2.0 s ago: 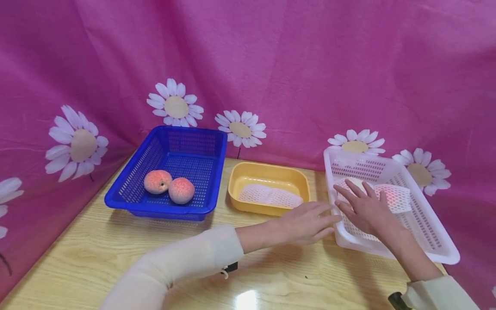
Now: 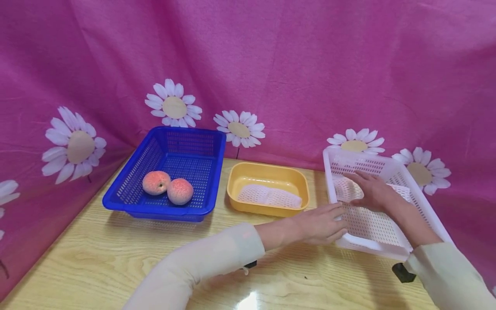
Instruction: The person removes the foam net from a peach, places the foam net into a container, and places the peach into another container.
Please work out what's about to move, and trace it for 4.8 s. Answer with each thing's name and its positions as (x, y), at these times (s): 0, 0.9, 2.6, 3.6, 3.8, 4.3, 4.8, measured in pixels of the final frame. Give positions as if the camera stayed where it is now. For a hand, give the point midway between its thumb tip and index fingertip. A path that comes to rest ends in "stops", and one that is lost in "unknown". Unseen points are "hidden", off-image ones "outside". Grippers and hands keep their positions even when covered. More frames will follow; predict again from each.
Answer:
pale yellow-pink peach: (351, 190) (351, 190) (353, 196) (355, 197) (355, 195) (356, 189) (360, 183)
white foam net: (350, 190) (350, 190) (350, 197) (352, 198) (352, 196) (353, 190) (357, 183)
right hand: (345, 189) (345, 187) (350, 197) (350, 197) (350, 194) (351, 189) (355, 183)

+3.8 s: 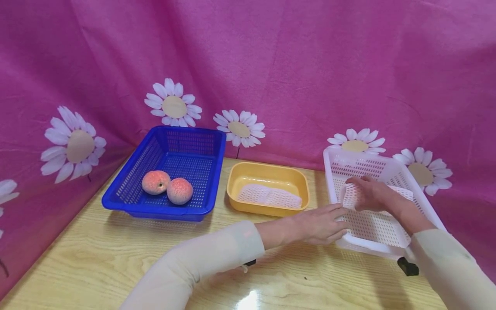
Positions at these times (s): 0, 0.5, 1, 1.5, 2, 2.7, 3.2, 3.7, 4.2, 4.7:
pale yellow-pink peach: (355, 195) (356, 190) (360, 183) (356, 181) (348, 181) (337, 181) (333, 181) (326, 185) (318, 190) (306, 194)
white foam net: (352, 196) (352, 191) (357, 183) (352, 181) (345, 181) (334, 182) (330, 182) (323, 185) (315, 191) (303, 196)
left hand: (346, 226) (345, 227) (345, 227) (346, 227) (347, 226) (337, 218) (326, 207) (311, 198) (304, 191) (297, 192)
right hand: (350, 194) (351, 189) (355, 183) (351, 181) (344, 180) (334, 181) (329, 181) (323, 183) (315, 189) (303, 193)

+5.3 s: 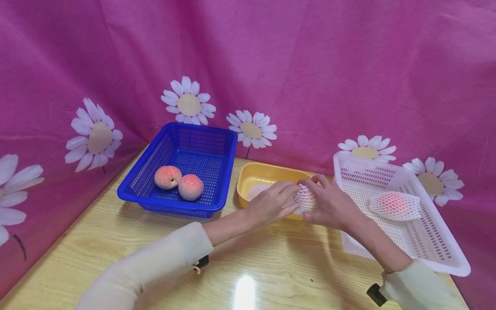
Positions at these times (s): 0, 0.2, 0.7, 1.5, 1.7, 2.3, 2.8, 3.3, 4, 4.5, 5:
pale yellow-pink peach: (306, 199) (302, 200) (292, 209) (283, 223) (280, 226) (276, 230) (276, 229) (278, 227) stops
white foam net: (305, 200) (301, 200) (291, 210) (281, 224) (278, 227) (275, 231) (275, 230) (276, 228) stops
left hand: (301, 195) (298, 197) (290, 205) (281, 218) (278, 221) (274, 224) (270, 222) (269, 220) (265, 219) (259, 218) (249, 221)
right hand: (303, 197) (300, 198) (292, 207) (282, 221) (279, 223) (274, 227) (276, 225) (278, 224) (284, 222) (296, 224) (307, 230)

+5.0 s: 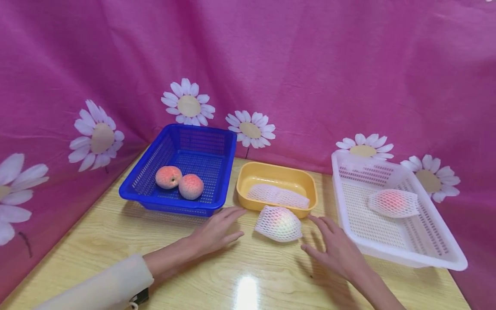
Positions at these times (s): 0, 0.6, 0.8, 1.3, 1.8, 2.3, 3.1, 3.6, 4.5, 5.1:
pale yellow-pink peach: (280, 224) (280, 224) (280, 224) (280, 224) (280, 224) (280, 224) (277, 225) (277, 224) (289, 202) (292, 193)
white foam net: (278, 224) (278, 224) (278, 224) (278, 224) (278, 224) (278, 224) (275, 226) (275, 225) (285, 202) (289, 194)
left hand: (249, 219) (239, 222) (239, 222) (245, 221) (256, 218) (264, 215) (268, 215) (268, 210) (276, 192) (279, 190)
right hand: (306, 227) (313, 233) (313, 232) (305, 232) (296, 228) (286, 222) (280, 222) (281, 221) (294, 200) (295, 193)

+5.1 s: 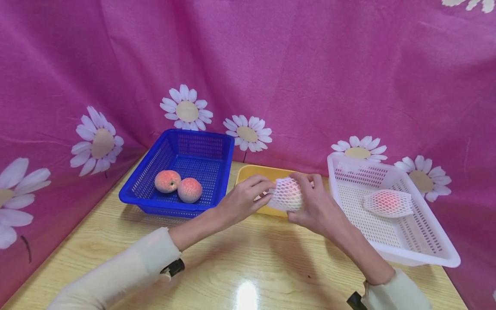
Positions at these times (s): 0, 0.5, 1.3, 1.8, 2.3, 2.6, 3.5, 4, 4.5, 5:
pale yellow-pink peach: (289, 194) (288, 193) (283, 192) (279, 192) (274, 190) (269, 186) (258, 180) (254, 178) (252, 177) (249, 177)
white foam net: (286, 195) (286, 194) (281, 193) (278, 193) (275, 192) (273, 188) (281, 177) (285, 176) (282, 185) (278, 189)
left hand: (276, 191) (279, 191) (280, 192) (278, 193) (272, 191) (270, 186) (261, 179) (258, 178) (257, 177) (253, 176)
right hand: (291, 194) (292, 193) (286, 191) (284, 192) (281, 191) (282, 188) (290, 176) (297, 177) (294, 181) (286, 191)

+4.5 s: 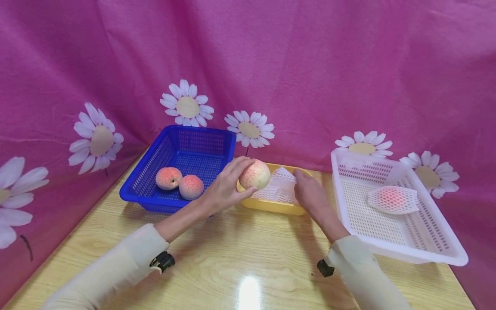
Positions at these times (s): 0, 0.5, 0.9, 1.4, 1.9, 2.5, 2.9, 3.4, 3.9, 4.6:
pale yellow-pink peach: (254, 175) (251, 175) (249, 174) (248, 174) (245, 173) (244, 172) (243, 171) (240, 169) (231, 168) (219, 166)
left hand: (259, 175) (255, 173) (254, 173) (252, 172) (250, 172) (249, 170) (248, 170) (245, 169) (235, 167) (225, 165)
right hand: (297, 178) (289, 188) (284, 189) (287, 193) (287, 192) (287, 176) (271, 166) (258, 163) (245, 169) (234, 179)

